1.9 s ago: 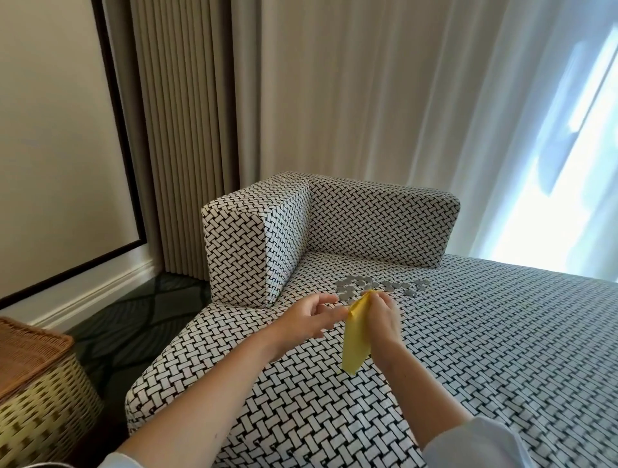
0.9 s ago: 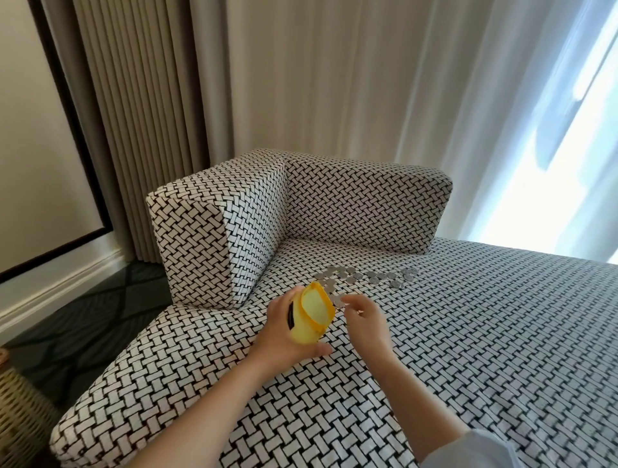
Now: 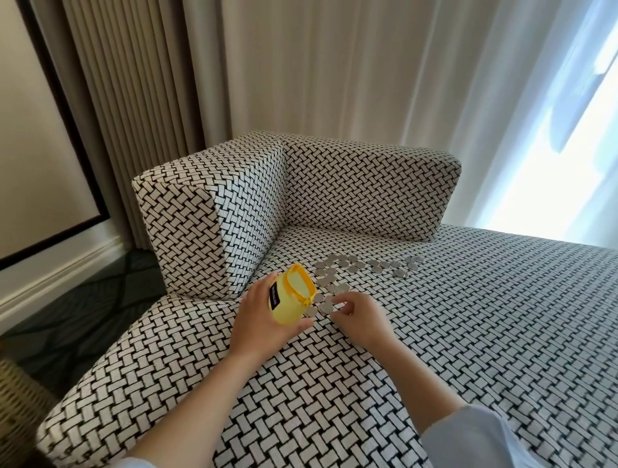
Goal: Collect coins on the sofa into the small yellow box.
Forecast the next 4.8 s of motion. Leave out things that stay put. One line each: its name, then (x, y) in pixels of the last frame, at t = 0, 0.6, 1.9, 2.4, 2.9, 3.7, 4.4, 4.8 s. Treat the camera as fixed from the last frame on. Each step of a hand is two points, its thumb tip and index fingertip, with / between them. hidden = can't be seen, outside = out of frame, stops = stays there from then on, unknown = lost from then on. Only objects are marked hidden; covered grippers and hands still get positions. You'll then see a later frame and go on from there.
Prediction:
small yellow zip pouch: (292, 294) (292, 295) (289, 295) (293, 296) (293, 297) (291, 296) (306, 287) (308, 283)
silver coin: (311, 312) (311, 312) hidden (326, 275) hidden hidden hidden hidden
left hand: (315, 320)/(275, 269) (315, 320)/(275, 271) (306, 317)/(271, 274) (308, 321)/(273, 273) (308, 319)/(274, 273) (307, 318)/(275, 273) (320, 306)/(291, 270) (322, 303)/(290, 264)
right hand: (331, 309)/(331, 296) (322, 299)/(328, 295) (316, 315)/(313, 308) (331, 275)/(325, 269) (334, 304)/(320, 294) (316, 302)/(314, 300) (312, 268)/(316, 269) (336, 296)/(346, 280)

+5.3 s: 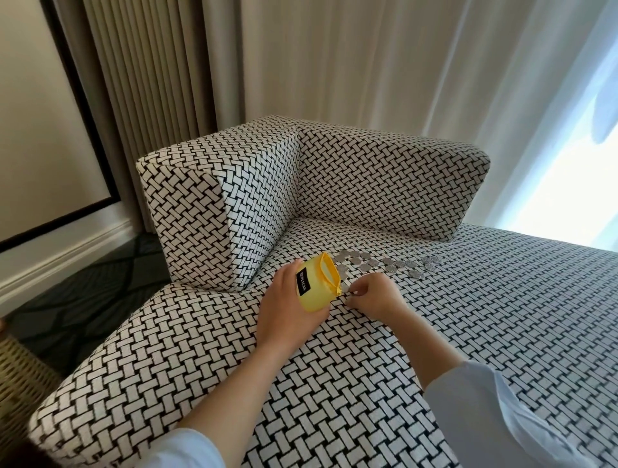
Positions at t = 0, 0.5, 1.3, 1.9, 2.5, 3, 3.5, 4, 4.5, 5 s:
small yellow zip pouch: (318, 283) (315, 280) (306, 277) (307, 278) (309, 277) (307, 278) (316, 280) (309, 261) stops
silver coin: (351, 292) (344, 260) hidden hidden hidden hidden hidden hidden hidden hidden
silver coin: hidden hidden hidden (331, 292) hidden hidden (334, 262) hidden hidden hidden
left hand: (332, 305)/(299, 258) (327, 306)/(294, 259) (320, 296)/(283, 257) (322, 300)/(287, 259) (323, 297)/(288, 259) (321, 297)/(289, 259) (325, 301)/(295, 259) (321, 280)/(291, 244) (322, 273)/(292, 238) (320, 276)/(294, 238)
right hand: (345, 300)/(349, 292) (344, 264)/(348, 261) (332, 281)/(327, 273) (340, 301)/(338, 297) (339, 279)/(335, 269) (336, 288)/(328, 290) (343, 255)/(332, 252) (348, 255)/(341, 249) (334, 265)/(332, 265) (337, 263)/(336, 266)

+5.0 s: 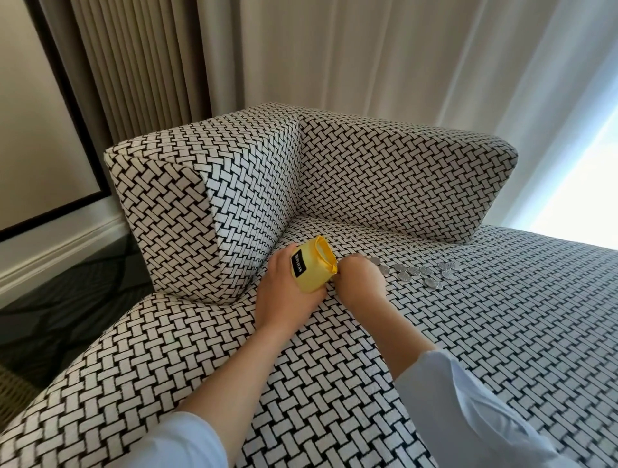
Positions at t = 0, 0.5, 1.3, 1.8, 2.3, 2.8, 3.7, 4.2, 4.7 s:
small yellow zip pouch: (313, 264) (310, 266) (315, 266) (317, 266) (319, 269) (331, 255) (334, 250) (328, 244) (325, 240)
left hand: (324, 287)/(294, 242) (325, 288)/(294, 245) (326, 287)/(295, 244) (328, 289)/(295, 243) (329, 291)/(298, 245) (341, 277)/(320, 236) (335, 273)/(323, 229) (332, 266)/(316, 224) (332, 263)/(313, 221)
right hand: (343, 271)/(341, 273) (326, 240)/(319, 235) (338, 274)/(335, 275) (350, 279)/(338, 271) (348, 249)/(346, 237) (371, 251)/(363, 239) (364, 269)/(354, 268) (354, 260)/(355, 253) (346, 255)/(345, 253)

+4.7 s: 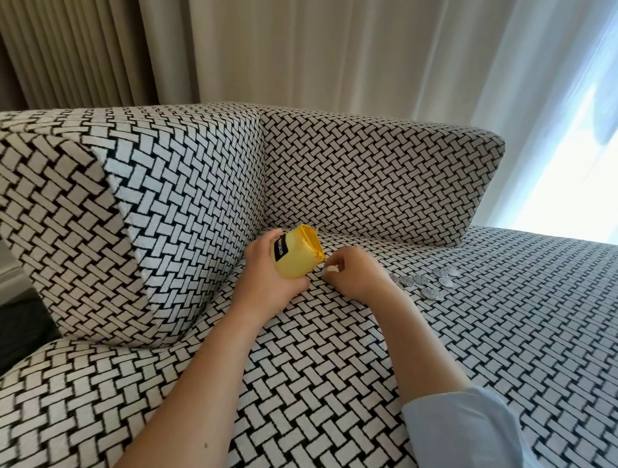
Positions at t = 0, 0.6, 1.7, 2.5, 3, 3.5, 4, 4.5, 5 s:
small yellow zip pouch: (297, 251) (322, 258) (323, 260) (327, 257) (330, 261) (331, 261) (340, 257) (365, 266) (373, 258)
silver coin: hidden (365, 295) (350, 290) hidden hidden hidden hidden hidden hidden
silver coin: hidden (353, 286) hidden hidden hidden hidden (369, 237) hidden hidden
left hand: (308, 279)/(281, 228) (329, 292)/(310, 232) (333, 293)/(313, 235) (342, 286)/(315, 234) (345, 292)/(316, 234) (344, 292)/(316, 234) (359, 287)/(332, 235) (386, 292)/(348, 242) (393, 279)/(352, 237)
right hand: (325, 267)/(324, 265) (362, 236)/(357, 232) (343, 292)/(353, 288) (359, 273)/(364, 268) (353, 275)/(356, 257) (347, 271)/(362, 272) (356, 238)/(364, 247) (400, 280)/(402, 268) (387, 281)/(384, 266)

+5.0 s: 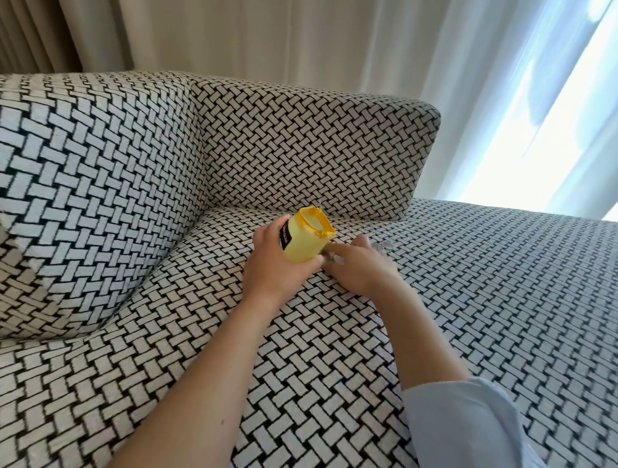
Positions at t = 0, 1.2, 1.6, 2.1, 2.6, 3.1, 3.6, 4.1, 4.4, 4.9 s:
small yellow zip pouch: (306, 234) (319, 242) (320, 243) (321, 243) (321, 240) (321, 242) (321, 243) (321, 243) (322, 244) (331, 240)
silver coin: hidden (345, 268) (345, 268) (345, 268) (345, 268) hidden hidden hidden (347, 224) hidden
left hand: (324, 255)/(287, 214) (330, 265)/(305, 219) (332, 266)/(306, 219) (331, 269)/(308, 219) (332, 264)/(304, 218) (334, 267)/(307, 218) (334, 267)/(308, 217) (334, 267)/(308, 217) (333, 269)/(308, 218) (344, 263)/(313, 218)
right hand: (323, 256)/(324, 242) (360, 263)/(354, 253) (357, 267)/(349, 259) (354, 224)/(359, 216) (350, 254)/(347, 247) (343, 266)/(339, 257) (345, 269)/(350, 262) (358, 257)/(355, 253) (350, 214)/(351, 215) (398, 243)/(400, 222)

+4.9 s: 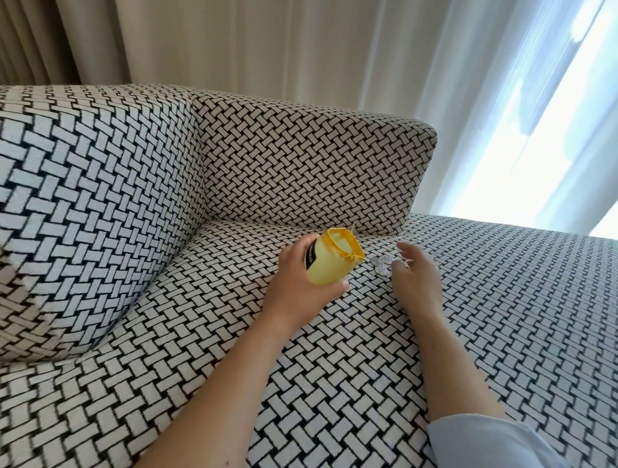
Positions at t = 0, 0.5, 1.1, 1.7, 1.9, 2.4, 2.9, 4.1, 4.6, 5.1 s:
small yellow zip pouch: (333, 256) (334, 260) (329, 255) (328, 255) (328, 255) (328, 255) (329, 255) (324, 254) (320, 250) (322, 244)
silver coin: hidden hidden (362, 278) (362, 278) (362, 278) (362, 278) hidden (361, 226) hidden hidden
left hand: (347, 280)/(315, 233) (347, 284)/(319, 235) (343, 278)/(313, 231) (343, 279)/(314, 231) (343, 279)/(313, 231) (342, 279)/(313, 231) (343, 278)/(314, 231) (337, 278)/(309, 231) (337, 271)/(307, 228) (344, 254)/(304, 231)
right hand: (398, 259)/(399, 237) (369, 267)/(355, 264) (364, 284)/(373, 281) (363, 291)/(374, 279) (363, 289)/(370, 280) (372, 293)/(374, 292) (354, 278)/(359, 259) (351, 227)/(362, 228) (336, 236)/(330, 250) (327, 235)/(327, 231)

